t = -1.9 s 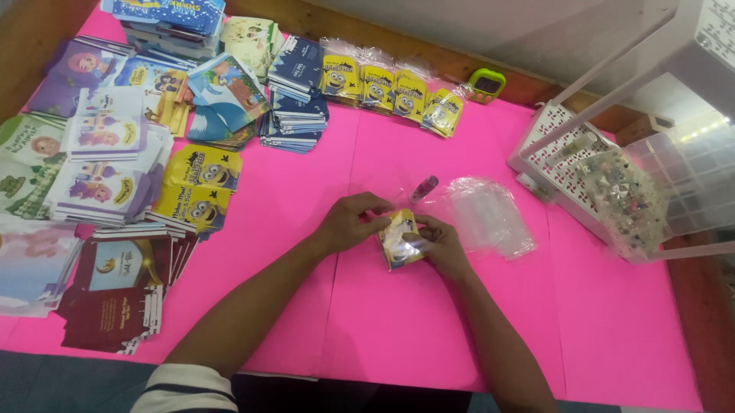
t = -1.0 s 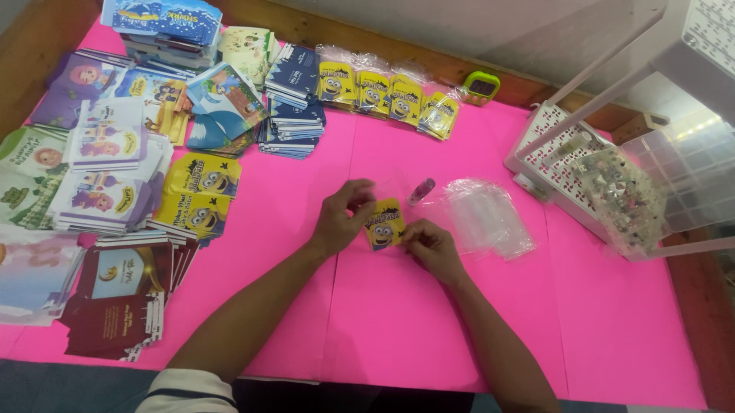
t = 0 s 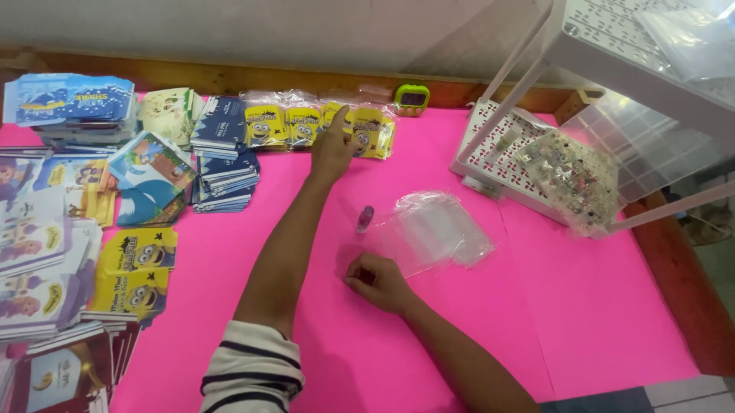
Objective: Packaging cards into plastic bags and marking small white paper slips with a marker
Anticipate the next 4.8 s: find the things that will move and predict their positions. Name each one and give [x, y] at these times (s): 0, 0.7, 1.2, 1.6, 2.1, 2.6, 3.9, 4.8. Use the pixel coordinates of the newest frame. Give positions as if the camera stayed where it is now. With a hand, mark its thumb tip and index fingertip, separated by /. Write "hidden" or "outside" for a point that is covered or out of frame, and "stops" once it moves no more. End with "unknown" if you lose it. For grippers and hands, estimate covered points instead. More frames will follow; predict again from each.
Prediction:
yellow Minion card with white back: [133, 273] [133, 273] [133, 273] [143, 268] [311, 271] [330, 278] stops
purple glue stick: [364, 219] [364, 219] [364, 219] [364, 219] [364, 219] [364, 219] [325, 220] [319, 235]
left hand: [360, 146]/[349, 107] [383, 141]/[380, 130] [234, 216]/[237, 211] [177, 242]/[176, 240] [298, 240]/[297, 220] [340, 225]/[340, 208] [332, 235]/[325, 226] [325, 247]/[325, 234]
right hand: [347, 281]/[349, 276] [352, 280]/[355, 275] [346, 278]/[348, 275] [347, 273]/[348, 271] [359, 265]/[352, 251] stops

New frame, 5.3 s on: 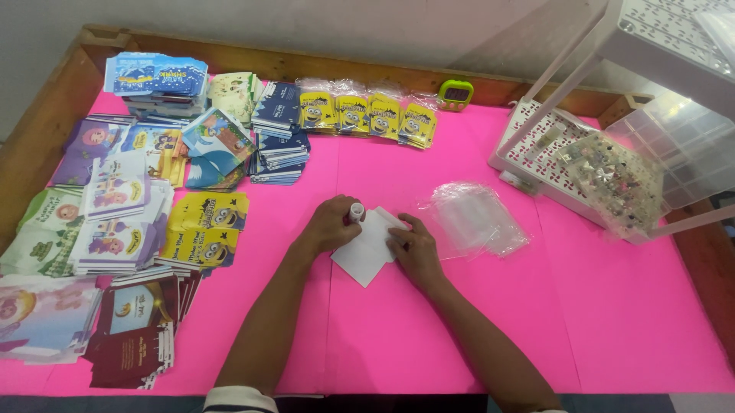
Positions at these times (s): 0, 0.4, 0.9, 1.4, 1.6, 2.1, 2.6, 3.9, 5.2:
yellow Minion card with white back: [369, 247] [363, 250] [363, 255] stops
purple glue stick: [355, 213] [345, 203] [356, 200] [381, 214] [382, 213] [365, 207] [353, 207] [322, 178] [324, 176]
left hand: [357, 228]/[358, 221] [354, 222]/[355, 208] [368, 207]/[364, 194] [390, 222]/[387, 203] [387, 219]/[386, 201] [367, 220]/[368, 204] [355, 219]/[358, 208] [322, 192]/[321, 158] [316, 219]/[307, 176]
right hand: [392, 240]/[391, 228] [379, 252]/[377, 240] [379, 256]/[368, 248] [376, 253]/[364, 249] [376, 253]/[364, 248] [374, 256]/[366, 251] [370, 257]/[366, 251] [373, 255]/[367, 225] [366, 262]/[370, 221]

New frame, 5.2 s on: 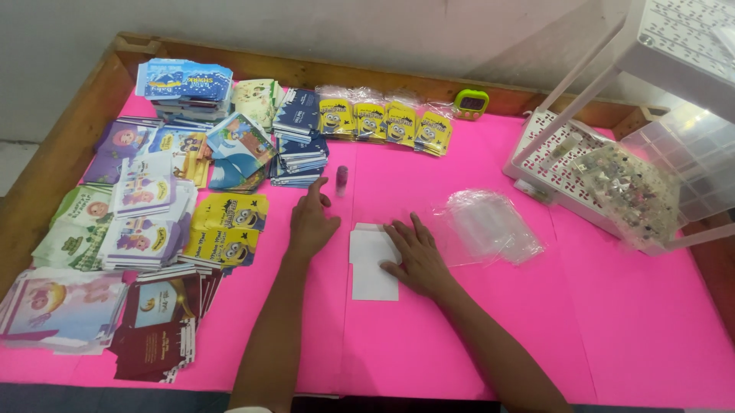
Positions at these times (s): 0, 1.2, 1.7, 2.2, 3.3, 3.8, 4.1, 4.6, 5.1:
left hand: [332, 222]/[325, 180] [358, 246]/[348, 231] [358, 240]/[347, 228] [366, 243]/[363, 235] [366, 247]/[364, 237] [366, 248]/[365, 245] [367, 248]/[367, 246] [369, 250]/[372, 213] [359, 256]/[364, 249]
right hand: [381, 265]/[385, 226] [380, 264]/[385, 225] [382, 263]/[390, 230] [391, 255]/[398, 220] [390, 282]/[393, 235] [398, 251]/[395, 240] [403, 244]/[400, 241] [406, 245]/[401, 242] [398, 277]/[385, 274]

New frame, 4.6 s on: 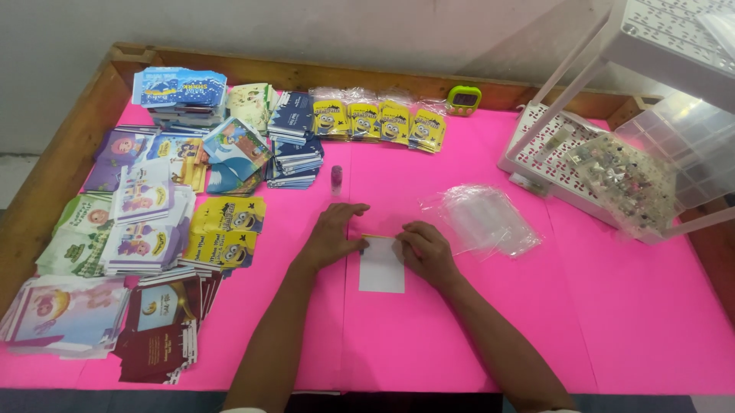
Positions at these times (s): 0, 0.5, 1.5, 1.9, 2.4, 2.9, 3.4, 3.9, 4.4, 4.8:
yellow Minion card with white back: [382, 263] [373, 267] [378, 254] [374, 255] [377, 255] [388, 243] [379, 230] [377, 240] [371, 249] [373, 251]
clear plastic bag: hidden hidden hidden [444, 225] [444, 225] [444, 225] [441, 221] [401, 231] [394, 240] [388, 245]
left hand: [366, 246]/[368, 209] [358, 252]/[362, 245] [367, 243]/[362, 237] [372, 248]/[369, 235] [372, 251]/[370, 236] [383, 240]/[376, 229] [370, 224]/[372, 211] [369, 222]/[374, 234] [372, 229]/[374, 243] [376, 239]/[372, 240]
right hand: [403, 239]/[398, 237] [395, 271]/[382, 269] [390, 278]/[386, 273] [378, 274]/[377, 241] [378, 274]/[397, 230] [401, 245]/[403, 227] [427, 229]/[436, 224] [399, 241]/[396, 241] [396, 249]/[392, 250] [394, 254]/[396, 234]

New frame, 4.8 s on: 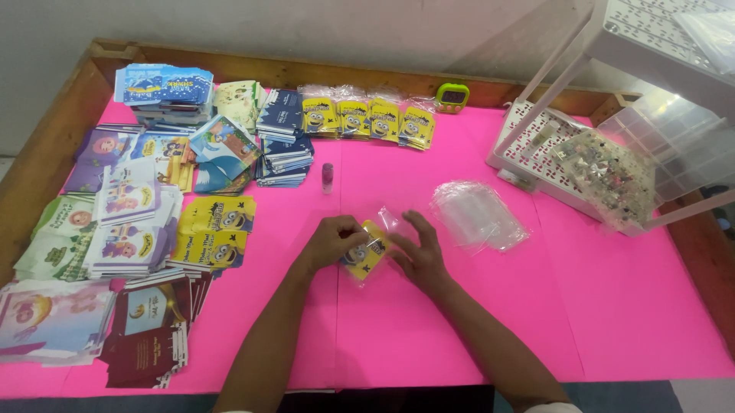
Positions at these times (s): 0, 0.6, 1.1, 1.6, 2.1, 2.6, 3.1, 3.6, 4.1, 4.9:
yellow Minion card with white back: [365, 250] [370, 241] [370, 222] [376, 234] [367, 255] [376, 252] [374, 215] [378, 219] [377, 218] [377, 225]
clear plastic bag: [380, 244] [380, 261] [374, 269] [398, 220] [390, 252] [407, 273] [404, 268] [402, 280] [403, 275] [403, 283]
left hand: [368, 238]/[364, 240] [370, 229]/[368, 236] [360, 227]/[361, 191] [376, 232]/[374, 228] [374, 251]/[369, 252] [380, 241]/[371, 248] [362, 223]/[356, 190] [366, 228]/[362, 195] [367, 227]/[360, 194] [369, 235]/[367, 196]
right hand: [386, 253]/[387, 233] [402, 238]/[400, 233] [395, 247]/[392, 240] [426, 220]/[432, 221] [440, 214]/[393, 242] [389, 250]/[385, 246] [395, 247]/[398, 231] [388, 252]/[391, 246] [387, 255]/[390, 246] [386, 255]/[388, 256]

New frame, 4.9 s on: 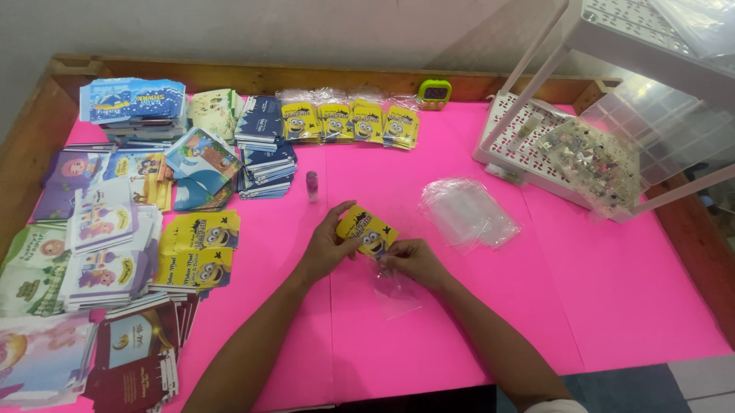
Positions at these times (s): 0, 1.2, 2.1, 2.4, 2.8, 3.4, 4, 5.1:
yellow Minion card with white back: [366, 232] [369, 248] [369, 256] [363, 259] [359, 265] [359, 272] [375, 229] [390, 261]
clear plastic bag: [396, 289] [402, 293] [403, 290] [404, 290] [405, 290] [410, 293] [396, 267] [395, 266]
left hand: [359, 242]/[354, 202] [366, 245]/[364, 223] [367, 246]/[366, 249] [362, 245]/[369, 239] [360, 250]/[369, 245] [362, 256]/[370, 252] [364, 233]/[362, 204] [374, 255]/[375, 242]
right hand: [377, 261]/[380, 262] [378, 256]/[379, 251] [376, 261]/[376, 249] [378, 259]/[377, 250] [379, 264]/[378, 251] [385, 265]/[380, 259] [388, 239]/[390, 230] [386, 262]/[386, 223]

